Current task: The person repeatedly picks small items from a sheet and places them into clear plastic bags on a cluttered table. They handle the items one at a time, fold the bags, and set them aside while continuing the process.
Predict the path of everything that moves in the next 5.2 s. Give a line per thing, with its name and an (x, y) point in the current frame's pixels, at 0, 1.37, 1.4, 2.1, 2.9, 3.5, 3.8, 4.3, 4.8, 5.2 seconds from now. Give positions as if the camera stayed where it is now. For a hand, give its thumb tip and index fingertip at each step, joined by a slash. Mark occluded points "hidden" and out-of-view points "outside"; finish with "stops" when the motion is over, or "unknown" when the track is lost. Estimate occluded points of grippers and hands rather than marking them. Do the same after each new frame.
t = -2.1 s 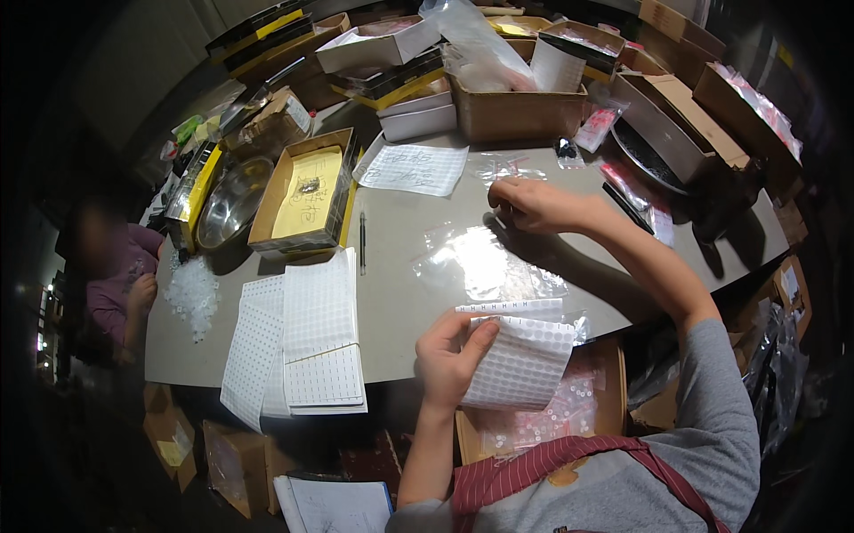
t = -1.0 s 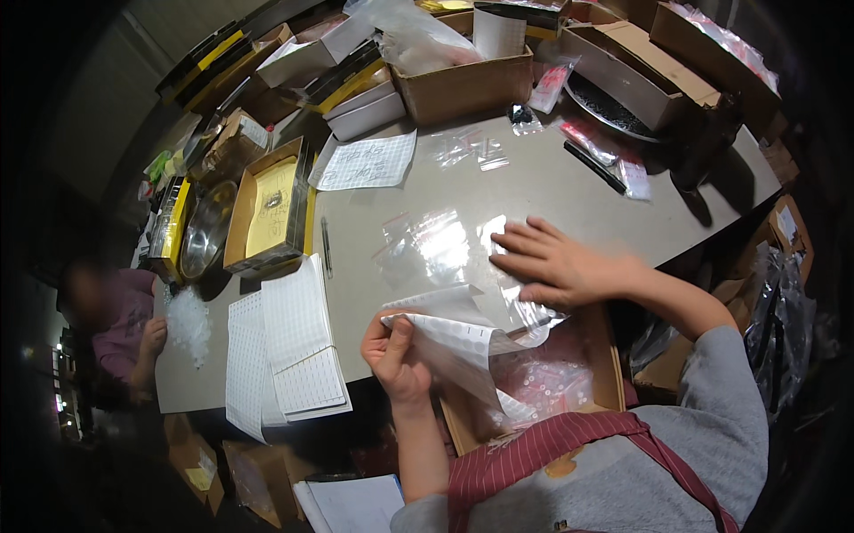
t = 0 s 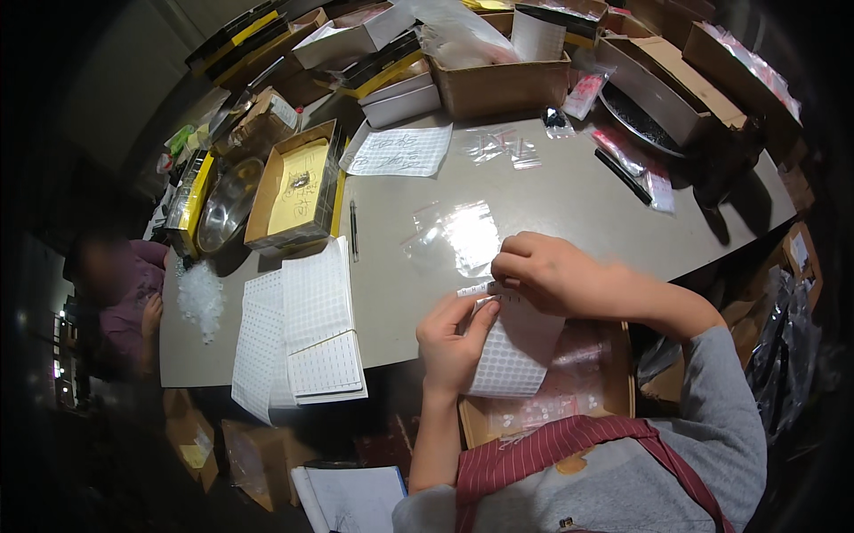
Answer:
white sticker sheets: (514, 344) (512, 329) (512, 329) (515, 328) (518, 324) (519, 320) (520, 319) (517, 327) (516, 334) (522, 322)
small clear zip bag: hidden (482, 224) (483, 224) (493, 219) (506, 215) (511, 221) (509, 222) (517, 216) stops
right hand: (517, 290)/(504, 277) (500, 225)/(501, 211) (500, 224)/(500, 210) (512, 220)/(492, 203) (541, 278)/(509, 257) (534, 232)/(535, 220) (515, 228)/(521, 214) (544, 291)/(509, 271) (536, 303)/(508, 289) (567, 216)/(567, 205)

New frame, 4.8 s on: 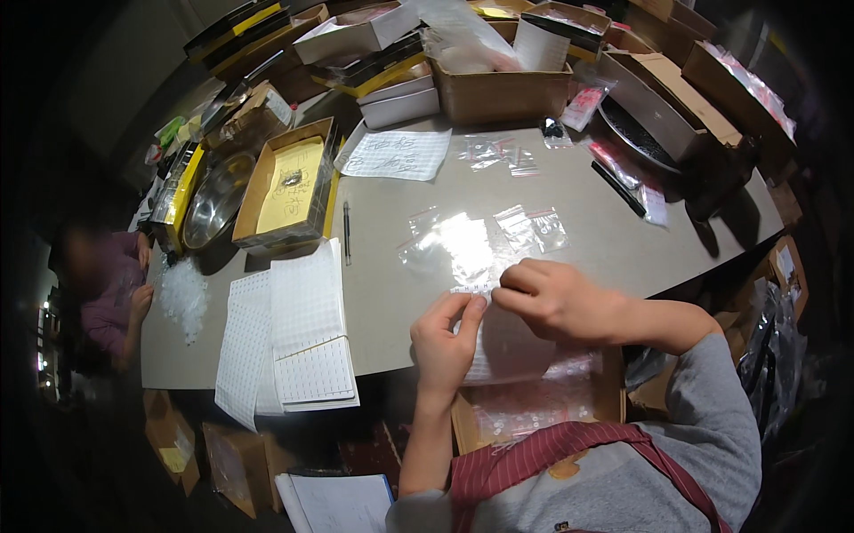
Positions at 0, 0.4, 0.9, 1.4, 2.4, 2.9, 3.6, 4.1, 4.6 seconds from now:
white sticker sheets: (510, 344) (516, 332) (514, 331) (513, 327) (514, 341) (512, 336) (518, 340) (517, 341) (508, 376)
left hand: (480, 300)/(475, 302) (477, 300)/(474, 301) (473, 303)/(472, 305) (471, 313)/(473, 313) (468, 316)/(474, 315) (470, 312)/(475, 313) (486, 313)/(483, 310) (486, 314)/(485, 311) (466, 340)/(478, 334)
right hand: (530, 313)/(503, 298) (560, 226)/(559, 216) (531, 228)/(531, 218) (538, 243)/(545, 216) (535, 205)/(532, 200) (532, 236)/(517, 219) (525, 294)/(503, 279) (533, 231)/(532, 226) (554, 289)/(554, 249)

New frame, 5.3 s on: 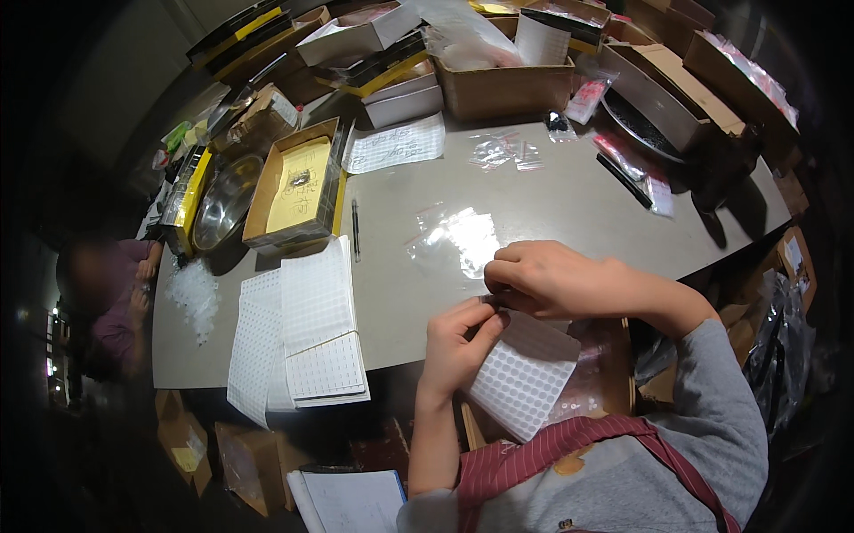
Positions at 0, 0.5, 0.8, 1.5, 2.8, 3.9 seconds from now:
white sticker sheets: (523, 370) (523, 360) (526, 359) (525, 359) (524, 355) (519, 350)
small clear zip bag: hidden hidden (513, 233) (519, 231) hidden (547, 235)
left hand: (501, 318)/(499, 316) (500, 314)/(503, 316) (504, 315)/(505, 318) (501, 313)/(502, 314) (498, 310)/(498, 306) (482, 310)/(490, 302)
right hand: (510, 305)/(502, 287) (494, 245)/(492, 240) (544, 236)/(538, 228) (542, 225)/(548, 208) (506, 252)/(496, 238) (595, 282)/(577, 266)

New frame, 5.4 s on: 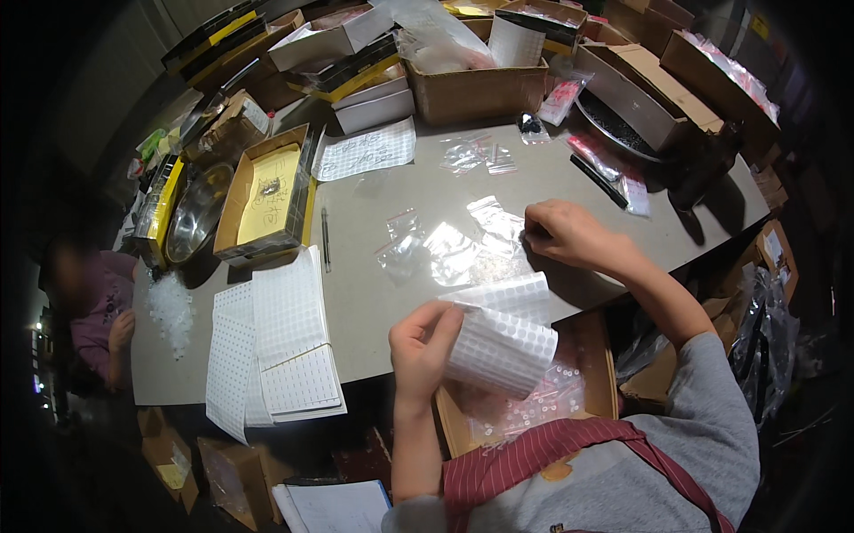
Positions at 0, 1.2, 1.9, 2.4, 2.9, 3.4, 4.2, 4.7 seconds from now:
white sticker sheets: (499, 338) (467, 334) (501, 407) (530, 391) (530, 380) (516, 386) (504, 363) (466, 392)
small clear zip bag: hidden hidden (503, 252) (515, 265) (515, 268) (528, 293) (528, 293) (512, 298)
small clear zip bag: (518, 236) (518, 250) (528, 265) (538, 280) (548, 288) hidden hidden hidden
left hand: (456, 312)/(462, 307) (395, 326)/(406, 316) (492, 360)/(493, 360) (533, 336)/(524, 341) (517, 331)/(512, 335) (476, 351)/(483, 343) (453, 347)/(457, 347) (403, 393)/(412, 385)
right hand: (529, 242)/(535, 228) (532, 254)/(543, 210) (557, 285)/(541, 269) (567, 303)/(556, 292) (576, 315)/(568, 296) (586, 335)/(577, 324) (553, 352)/(549, 332) (525, 299)/(526, 289)

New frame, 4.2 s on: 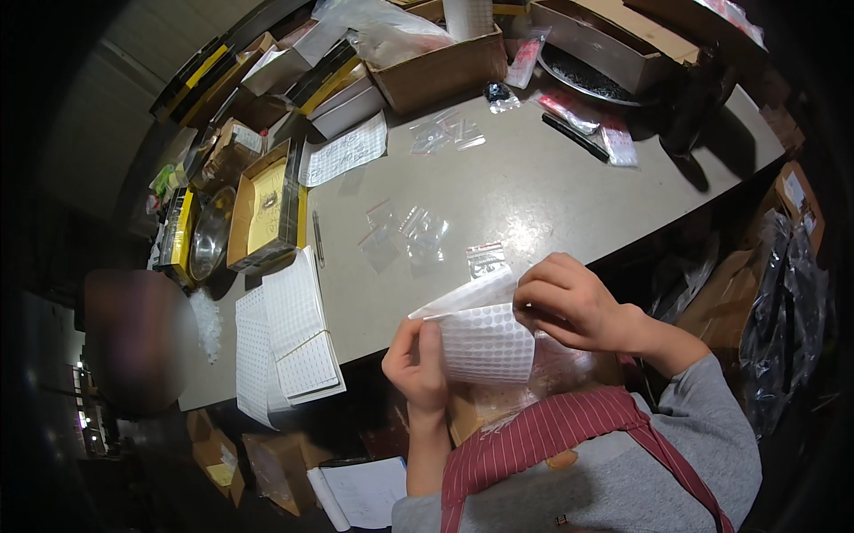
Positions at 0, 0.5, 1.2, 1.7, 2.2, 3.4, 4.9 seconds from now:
white sticker sheets: (480, 336) (452, 365) (443, 373) (460, 349) (457, 326) (460, 341) (499, 352)
small clear zip bag: (487, 263) (482, 271) (486, 300) hidden hidden hidden hidden
small clear zip bag: hidden hidden hidden hidden (453, 140) (470, 192) hidden
left hand: (429, 322)/(437, 322) (392, 369)/(401, 361) (394, 388)/(397, 377) (411, 359)/(414, 350) (405, 305)/(411, 302) (411, 318)/(416, 309) (458, 337)/(460, 320)
right hand: (533, 322)/(525, 301) (505, 270)/(505, 259) (516, 304)/(499, 282) (515, 336)/(510, 322) (473, 158)/(462, 141) (478, 199)/(473, 182) (491, 304)/(458, 279)

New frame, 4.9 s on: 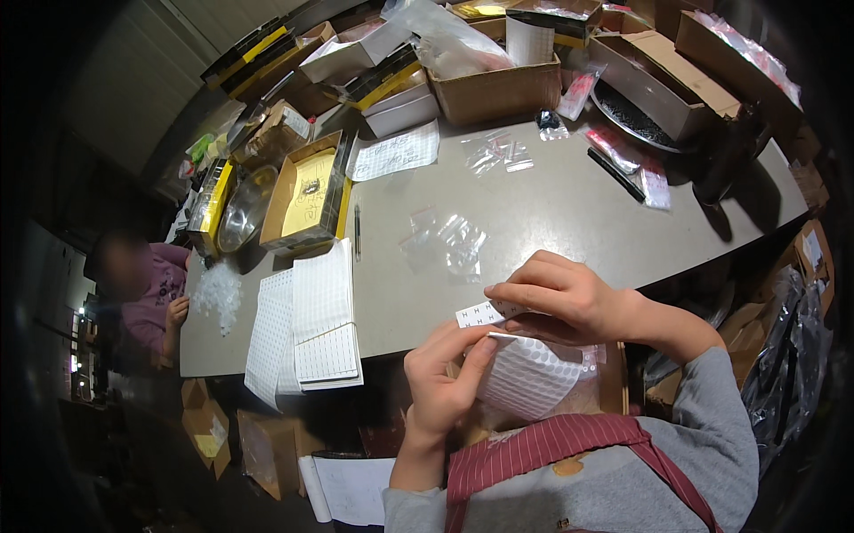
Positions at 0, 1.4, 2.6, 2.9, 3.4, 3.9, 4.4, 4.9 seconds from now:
white sticker sheets: (523, 366) (509, 361) (486, 333) (482, 341) (498, 354) (501, 351) (477, 328) (482, 338)
left hand: (487, 347)/(491, 332) (467, 332)/(469, 319) (478, 342)/(463, 310) (487, 345)/(476, 319) (481, 348)/(470, 342) (467, 338)/(460, 329) (443, 331)/(435, 321) (452, 334)/(447, 322)
right hand: (522, 321)/(498, 293) (532, 314)/(520, 303) (507, 348)/(489, 311) (507, 345)/(493, 316) (519, 342)/(512, 326) (524, 322)/(519, 310) (530, 308)/(552, 298) (500, 305)/(490, 288)

